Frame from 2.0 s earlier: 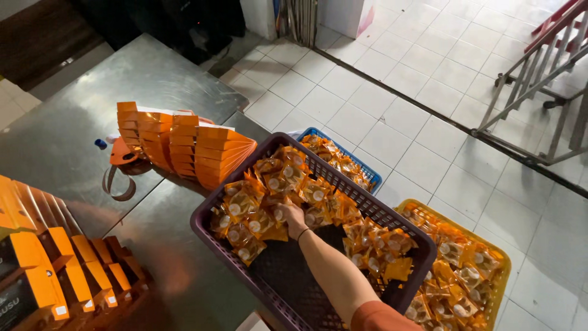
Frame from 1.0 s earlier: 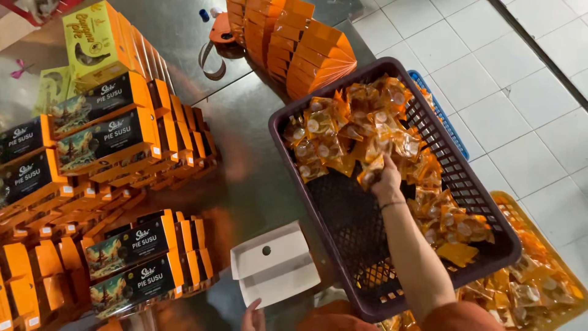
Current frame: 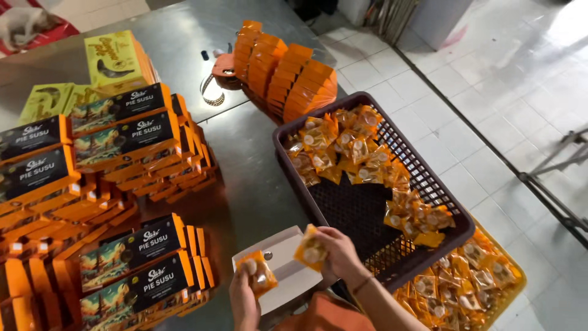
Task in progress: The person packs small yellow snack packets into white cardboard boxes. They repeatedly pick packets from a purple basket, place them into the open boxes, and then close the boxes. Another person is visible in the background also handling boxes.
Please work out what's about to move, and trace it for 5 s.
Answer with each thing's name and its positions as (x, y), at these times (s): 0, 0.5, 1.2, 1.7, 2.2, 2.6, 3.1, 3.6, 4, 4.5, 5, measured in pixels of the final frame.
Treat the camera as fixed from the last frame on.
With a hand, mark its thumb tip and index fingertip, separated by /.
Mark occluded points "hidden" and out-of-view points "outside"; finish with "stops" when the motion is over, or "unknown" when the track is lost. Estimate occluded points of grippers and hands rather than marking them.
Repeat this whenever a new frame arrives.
yellow snack packets: (257, 272) (253, 258) (252, 269) (276, 287) (264, 294) (249, 304) stops
yellow snack packets: hidden hidden hidden hidden hidden hidden (357, 152) (354, 181) (325, 218) (295, 242) (269, 265)
left hand: (243, 269)/(253, 266) (220, 286)/(237, 273) (220, 284)/(227, 268) (256, 294)/(238, 285) unknown
right hand: (316, 239)/(316, 236) (273, 255)/(276, 247) (276, 269)/(273, 260) (271, 286)/(280, 287) (273, 298)/(277, 291) (324, 198)/(321, 197) (345, 157)/(357, 142) (360, 183)/(361, 185) (374, 208)/(376, 203) (325, 234)/(319, 237) (296, 253)/(299, 247)

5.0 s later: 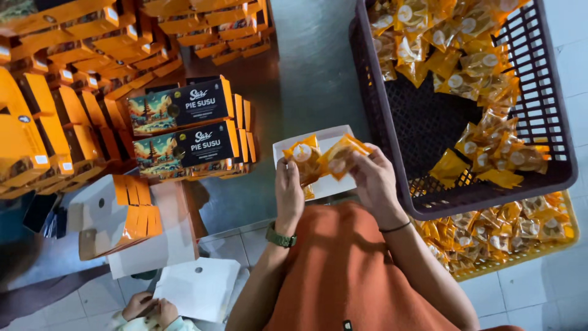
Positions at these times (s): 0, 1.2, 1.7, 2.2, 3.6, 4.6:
Pie Susu box with white interior: (317, 164) (317, 164) (317, 164) (317, 164) (317, 164) (318, 175)
yellow snack packets: (322, 160) (313, 178) (311, 182) (311, 182) (311, 182) hidden
yellow snack packets: hidden hidden (428, 45) (426, 63) (330, 175) hidden
left hand: (291, 164)/(300, 161) (320, 190)/(311, 167) (336, 166)/(329, 148) (388, 23)/(381, 38) (315, 184)/(308, 164) (287, 177)/(285, 171)
right hand: (356, 155)/(359, 149) (327, 182)/(335, 172) (441, 34)/(448, 29) (430, 71)/(437, 70) (335, 181)/(342, 172) (343, 165)/(344, 154)

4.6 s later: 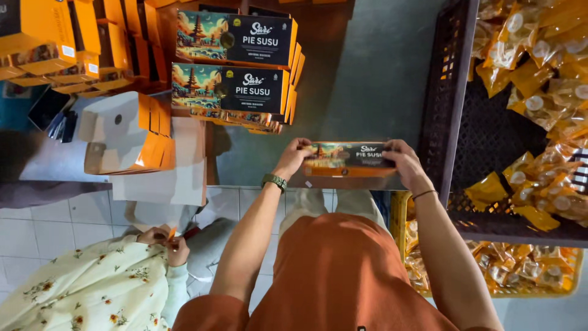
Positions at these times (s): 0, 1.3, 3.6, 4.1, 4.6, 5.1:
Pie Susu box with white interior: (349, 158) (188, 30) (205, 66) stops
stack of nested open orange boxes: hidden hidden outside outside (419, 18) (419, 18)
left hand: (319, 150)/(318, 143) (214, 77)/(164, 54) unknown
right hand: (378, 155)/(382, 144) (357, 147)/(361, 138) outside (434, 65)/(452, 46) (375, 110)/(380, 100) (383, 72)/(388, 83)

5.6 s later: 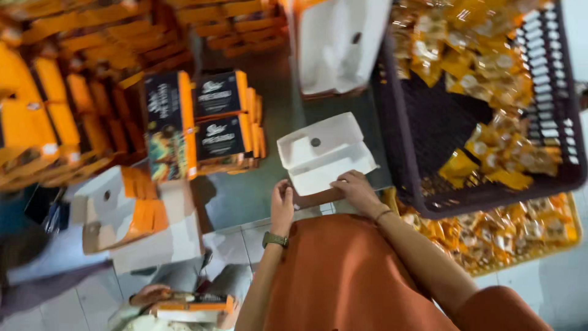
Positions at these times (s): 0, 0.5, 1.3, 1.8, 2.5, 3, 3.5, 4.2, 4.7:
yellow snack packets: hidden (494, 157) (404, 136) (352, 142) (328, 179) (315, 185) (309, 185) (302, 183) (302, 183)
yellow snack packets: hidden hidden hidden hidden hidden (478, 162) (472, 168) (462, 144) (378, 160)
left hand: (289, 194)/(285, 187) (350, 168)/(352, 157) (441, 131)/(427, 132) (376, 122)/(373, 125) (326, 179)/(312, 169) (327, 175)/(312, 172) (366, 156)/(356, 143) (451, 126)/(437, 128) (370, 153)/(361, 154)
right hand: (336, 192)/(331, 189) (514, 149)/(525, 140) (459, 132)/(451, 133) (440, 123)/(442, 116) (338, 180)/(341, 172) (393, 166)/(383, 161) (461, 167)/(459, 163) (466, 159)/(477, 159) (374, 173)/(384, 164)

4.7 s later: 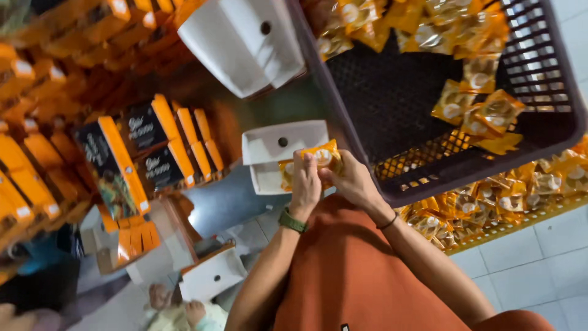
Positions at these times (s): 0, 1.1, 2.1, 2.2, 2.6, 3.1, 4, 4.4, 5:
Pie Susu box with white interior: (285, 156) (285, 156) (285, 156) (285, 156) (285, 156) (285, 156) (285, 156) (284, 161) (284, 177)
yellow snack packets: (322, 161) (298, 182) (292, 177) (292, 177) (292, 177) (292, 177) (292, 177) (292, 177) hidden
yellow snack packets: (453, 103) (453, 103) (430, 115) (425, 114) (399, 116) (328, 151) (315, 167) (317, 165) hidden
left hand: (308, 158)/(308, 155) (288, 181)/(277, 180) (396, 133)/(391, 120) (411, 139)/(399, 135) (396, 116)/(391, 108) (317, 148)/(312, 129) (280, 193)/(274, 174) (247, 182)/(234, 177) (254, 184)/(246, 167)
right hand: (321, 175)/(335, 160) (309, 189)/(304, 176) (425, 127)/(443, 116) (427, 121)/(435, 120) (471, 113)/(515, 103) (340, 147)/(339, 133) (295, 186)/(296, 174) (334, 144)/(335, 146) (320, 164)/(312, 148)

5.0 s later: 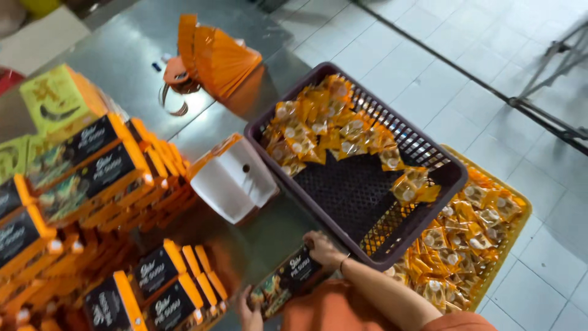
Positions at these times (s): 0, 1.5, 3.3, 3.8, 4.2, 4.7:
Pie Susu box with white interior: (287, 279) (236, 286) hidden hidden (146, 302) (146, 302)
Pie Susu box with white interior: hidden hidden (294, 235) (284, 246) stops
left hand: (260, 297)/(249, 280) (260, 316)/(220, 310) unknown
right hand: (313, 253)/(303, 242) (257, 299)/(235, 274) (287, 254)/(281, 256) (345, 153)/(359, 140) (345, 158)/(363, 143) (378, 158)/(379, 152)

